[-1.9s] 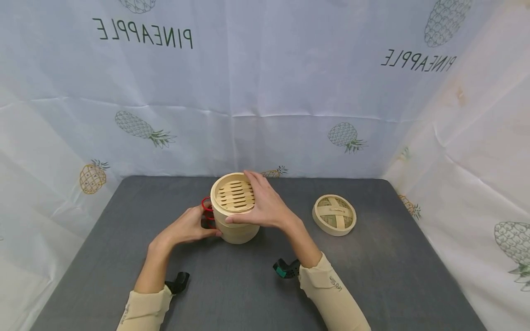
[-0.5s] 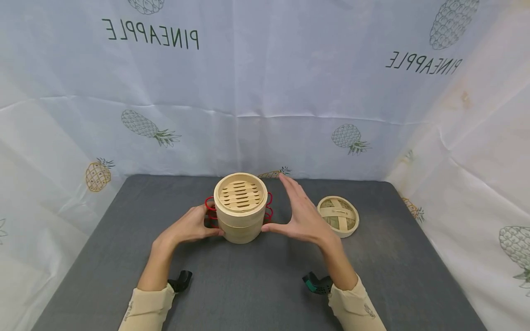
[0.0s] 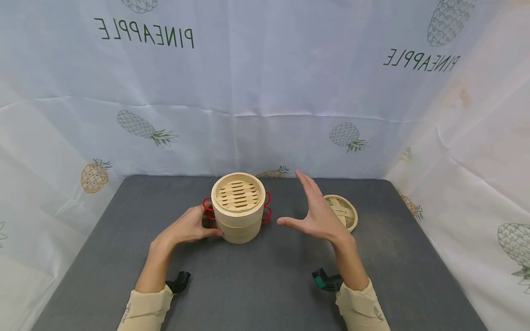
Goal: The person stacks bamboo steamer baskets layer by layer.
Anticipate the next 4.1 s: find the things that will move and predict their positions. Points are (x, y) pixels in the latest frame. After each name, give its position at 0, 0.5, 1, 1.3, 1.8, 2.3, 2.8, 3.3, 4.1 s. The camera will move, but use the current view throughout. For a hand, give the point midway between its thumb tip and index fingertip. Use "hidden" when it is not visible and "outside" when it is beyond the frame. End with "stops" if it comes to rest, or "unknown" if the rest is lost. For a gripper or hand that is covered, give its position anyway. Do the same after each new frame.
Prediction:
right hand: (287, 196) (304, 192) (314, 194) (324, 195) (331, 199) (334, 204) (334, 206) stops

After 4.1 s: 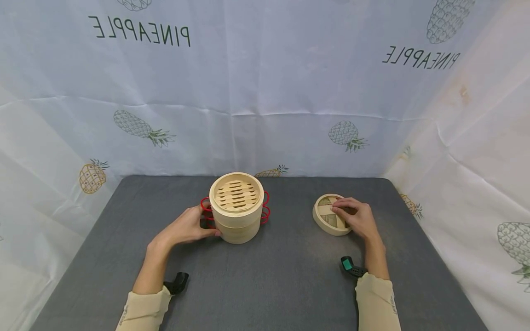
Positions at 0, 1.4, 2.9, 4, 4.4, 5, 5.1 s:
round woven bamboo steamer lid: (334, 212) (334, 213) (321, 195) (305, 179) (294, 178) (282, 177) (279, 177)
right hand: (335, 209) (337, 209) (326, 192) (308, 175) (295, 173) (282, 172) (279, 172)

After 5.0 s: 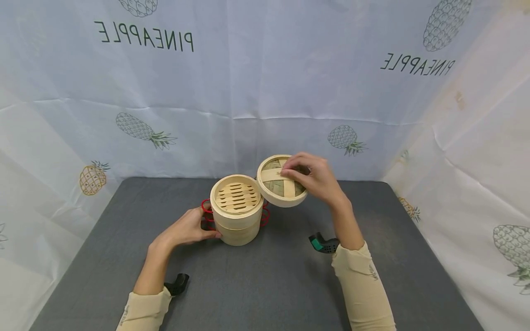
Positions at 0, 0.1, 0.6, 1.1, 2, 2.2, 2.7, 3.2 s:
round woven bamboo steamer lid: (282, 179) (280, 179) (264, 180) (250, 183) (237, 188) stops
right hand: (283, 174) (280, 174) (264, 177) (250, 180) (235, 184) stops

